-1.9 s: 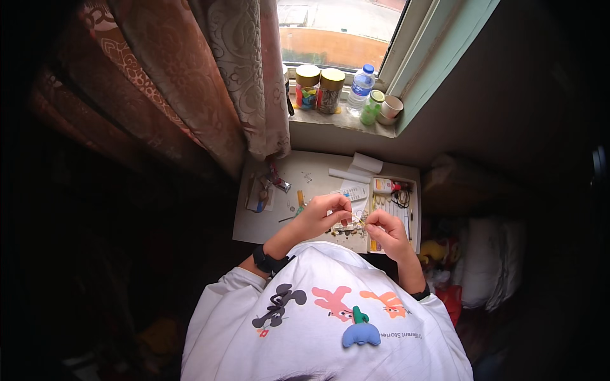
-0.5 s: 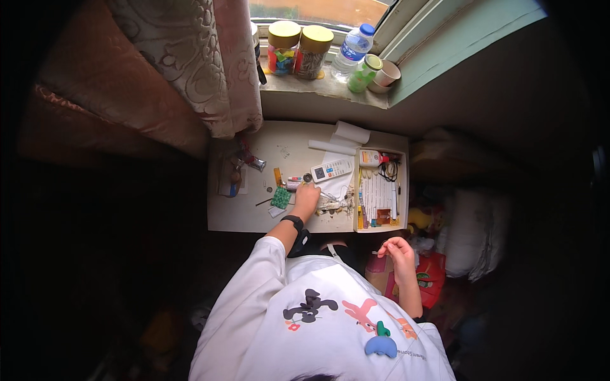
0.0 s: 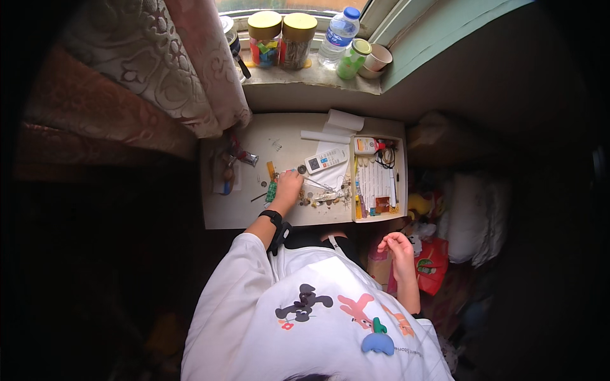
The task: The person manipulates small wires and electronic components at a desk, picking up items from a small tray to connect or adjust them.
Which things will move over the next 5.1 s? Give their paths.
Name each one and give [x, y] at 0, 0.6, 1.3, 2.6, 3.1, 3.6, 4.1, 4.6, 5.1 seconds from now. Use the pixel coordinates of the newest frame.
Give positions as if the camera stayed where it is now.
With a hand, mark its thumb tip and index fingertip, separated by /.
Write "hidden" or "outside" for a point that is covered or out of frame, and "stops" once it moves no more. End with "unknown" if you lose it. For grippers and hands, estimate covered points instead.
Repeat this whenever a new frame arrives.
small bunch of thin metal wire components: [378, 250] [385, 249] [381, 244] [402, 214] hidden hidden hidden hidden hidden
left hand: [299, 184]/[300, 182] [323, 191]/[323, 191] [298, 191]/[299, 190] [392, 214]/[399, 213] [398, 227]/[399, 223] [382, 210]/[386, 206] [329, 199]/[334, 192] [316, 207]/[317, 196] [310, 196]/[309, 192]
right hand: [389, 238]/[386, 238] [396, 238]/[393, 238] [393, 237]/[389, 236] [405, 218]/[409, 204] [398, 236]/[402, 226] [405, 254]/[407, 247] [456, 242]/[461, 238] [404, 226]/[408, 219] [424, 236]/[431, 233]

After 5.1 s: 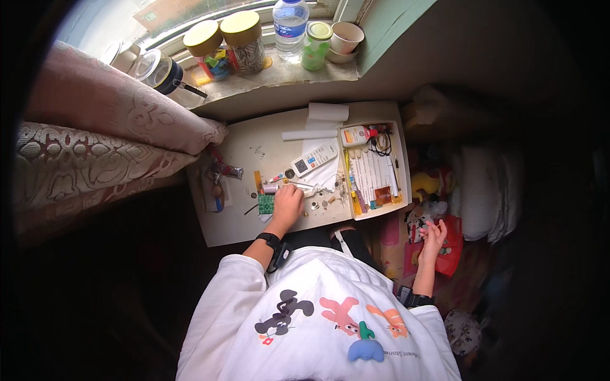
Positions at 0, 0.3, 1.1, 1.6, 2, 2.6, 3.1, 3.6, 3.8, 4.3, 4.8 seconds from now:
small bunch of thin metal wire components: hidden hidden hidden [330, 215] [320, 206] [317, 215] [324, 223] [328, 228] [330, 234] [338, 230] [360, 215]
left hand: [302, 199]/[300, 196] [311, 208]/[311, 205] [321, 207]/[325, 200] [324, 221]/[329, 212] [316, 210]/[319, 201] [313, 222]/[312, 215] [323, 230]/[326, 226] [327, 232]/[329, 229] [322, 223]/[325, 220] [332, 233]/[335, 229] [335, 225]/[335, 223]
right hand: [431, 225]/[439, 220] [421, 243]/[428, 238] [380, 222]/[373, 206] [352, 231]/[333, 211] [339, 227]/[318, 205] [329, 233]/[315, 208] [331, 244]/[321, 219] [333, 249]/[322, 225] [346, 250]/[334, 225] [348, 240]/[335, 219] [379, 219]/[362, 210]

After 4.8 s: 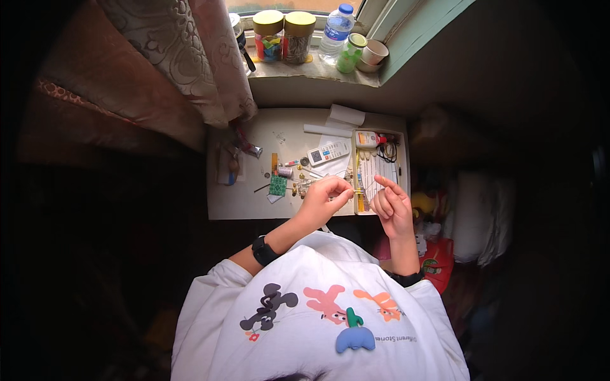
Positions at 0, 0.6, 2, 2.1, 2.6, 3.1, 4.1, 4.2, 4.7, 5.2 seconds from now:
small bunch of thin metal wire components: [374, 184] [377, 212] [357, 194] [353, 193] [347, 179] [354, 183] [364, 179] [361, 176] [370, 182] [373, 186]
left hand: [350, 194]/[349, 193] [326, 193]/[327, 191] [351, 197]/[351, 193] [346, 196]/[348, 192] [332, 180]/[329, 180] [348, 186]/[348, 184] [356, 178]/[356, 182] [352, 173]/[352, 179] [363, 179]/[362, 183] [368, 180]/[369, 184]
right hand: [389, 189]/[375, 179] [390, 213]/[386, 214] [361, 197]/[356, 190] [355, 195]/[349, 191] [356, 176]/[354, 179] [372, 175]/[362, 184] [371, 170]/[364, 175] [375, 171]/[367, 174] [385, 179]/[376, 180] [379, 186]/[373, 191]

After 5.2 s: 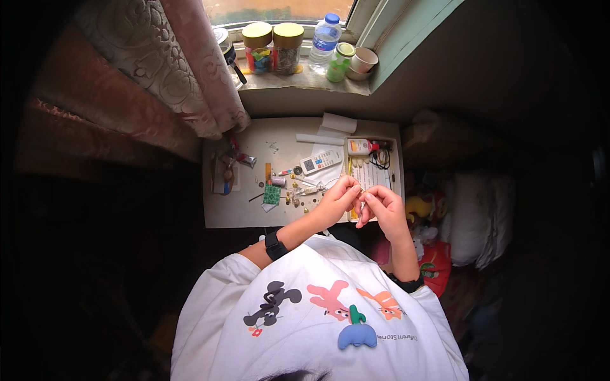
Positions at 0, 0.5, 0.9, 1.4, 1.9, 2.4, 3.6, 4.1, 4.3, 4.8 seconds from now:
small bunch of thin metal wire components: [362, 195] [365, 199] [362, 200] [359, 199] [360, 209] [370, 230] [364, 210] [361, 240] [362, 253] [370, 248]
left hand: [357, 189]/[358, 192] [359, 197]/[360, 201] [356, 201]/[357, 204] [348, 196]/[349, 200] [341, 198]/[342, 199] [315, 198]/[317, 196] [358, 205]/[358, 204] [328, 220]/[333, 215] [340, 218]/[341, 211] [343, 206]/[339, 205]
right hand: [367, 195]/[361, 200] [369, 189]/[365, 191] [367, 192]/[364, 191] [365, 190]/[363, 191] [378, 194]/[374, 199] [384, 220]/[380, 228] [371, 211]/[367, 213] [368, 230]/[364, 230] [368, 245]/[365, 245] [378, 240]/[374, 240]

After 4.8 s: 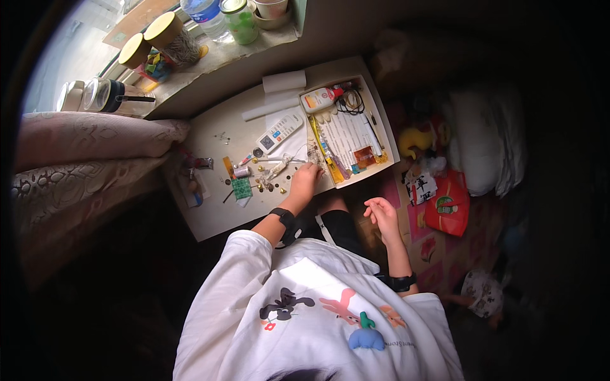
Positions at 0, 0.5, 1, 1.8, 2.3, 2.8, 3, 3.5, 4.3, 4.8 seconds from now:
small bunch of thin metal wire components: [365, 213] [338, 184] [329, 183] [349, 185] [367, 178] [369, 197] [374, 205] [378, 213] [369, 211] [358, 203]
left hand: [322, 172]/[318, 172] [334, 186]/[334, 185] [322, 193]/[327, 195] [318, 186]/[319, 191] [329, 184]/[330, 186] [301, 171]/[296, 173] [313, 170]/[312, 169] [317, 170]/[312, 168] [312, 168]/[309, 166] [300, 164]/[300, 162]
right hand: [371, 202]/[368, 203] [338, 189]/[334, 189] [334, 174]/[332, 178] [357, 176]/[354, 182] [378, 180]/[372, 187] [391, 190]/[386, 197] [390, 199]/[386, 205] [394, 207]/[390, 211] [382, 205]/[380, 208] [370, 196]/[368, 198]

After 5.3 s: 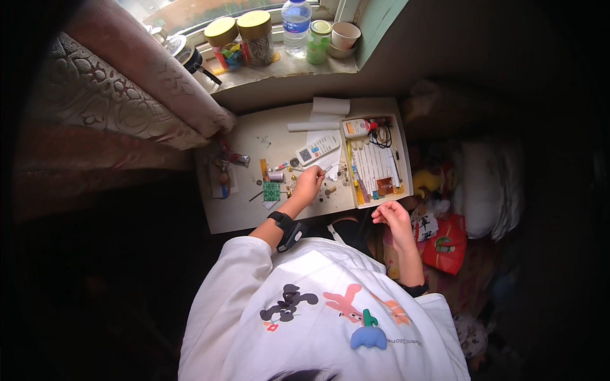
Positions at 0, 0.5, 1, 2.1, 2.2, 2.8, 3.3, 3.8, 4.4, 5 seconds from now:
small bunch of thin metal wire components: [372, 213] [356, 195] [360, 188] [377, 184] [382, 187] [383, 210] [393, 222] [395, 220] [391, 217] [374, 189]
left hand: [322, 177]/[320, 174] [352, 191]/[350, 187] [355, 187]/[356, 188] [353, 183]/[355, 188] [353, 184]/[356, 188] [337, 176]/[336, 177] [334, 170]/[333, 169] [338, 167]/[338, 166] [340, 170]/[340, 170] [356, 184]/[357, 180]
right hand: [382, 207]/[380, 209] [363, 197]/[360, 199] [366, 181]/[363, 183] [390, 184]/[387, 188] [396, 185]/[392, 190] [401, 208]/[398, 210] [408, 223]/[405, 224] [408, 220]/[405, 221] [407, 216]/[404, 217] [383, 188]/[378, 186]

